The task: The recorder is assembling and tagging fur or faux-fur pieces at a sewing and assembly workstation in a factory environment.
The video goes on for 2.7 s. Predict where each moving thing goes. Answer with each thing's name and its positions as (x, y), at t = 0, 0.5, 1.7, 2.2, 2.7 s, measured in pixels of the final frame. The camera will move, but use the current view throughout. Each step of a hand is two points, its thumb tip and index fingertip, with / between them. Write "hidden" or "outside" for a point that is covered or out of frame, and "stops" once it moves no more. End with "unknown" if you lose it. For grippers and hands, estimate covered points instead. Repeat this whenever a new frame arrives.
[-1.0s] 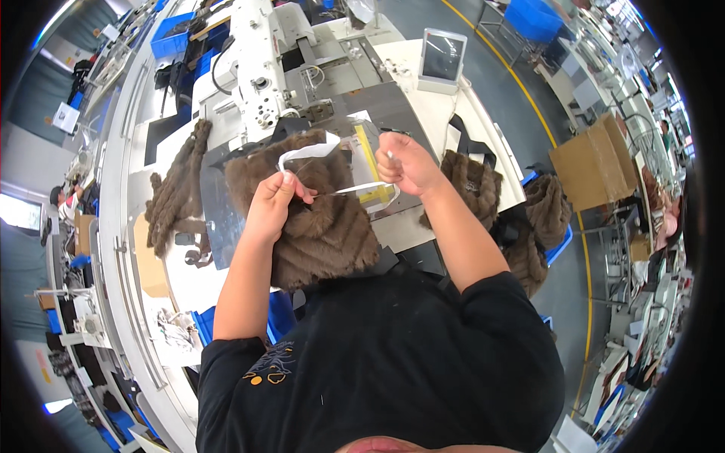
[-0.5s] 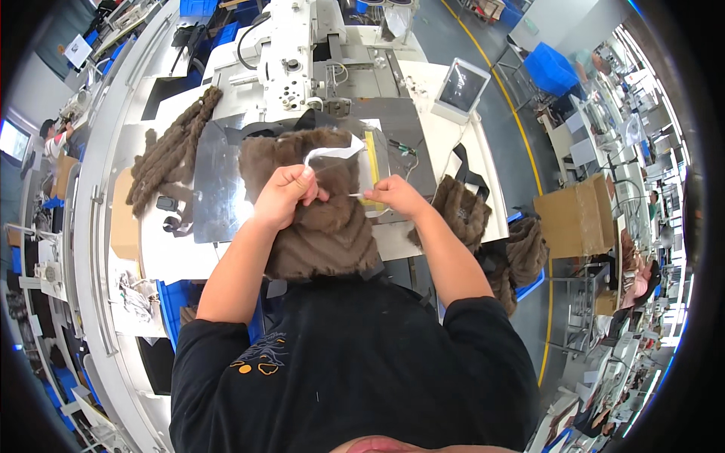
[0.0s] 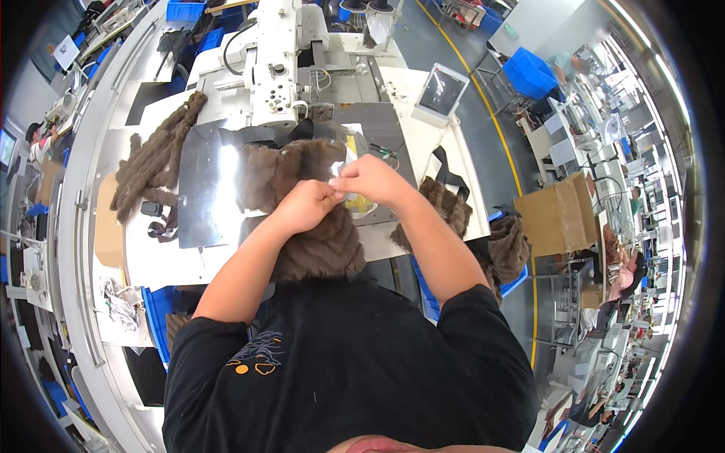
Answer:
white ribbon tag with loop: (339, 176) (347, 167) (310, 175) (286, 163) (274, 162)
brown faux-fur bag: (318, 241) (317, 235) (303, 235) (291, 237) (290, 238)
left hand: (341, 194)/(328, 208) (328, 184)/(327, 194) (315, 184)/(303, 190) (296, 175)/(293, 191) (282, 167)/(280, 182)
right hand: (336, 180)/(346, 192) (351, 151)/(362, 163) (284, 134)/(288, 123) (291, 190)/(298, 170) (290, 196)/(290, 194)

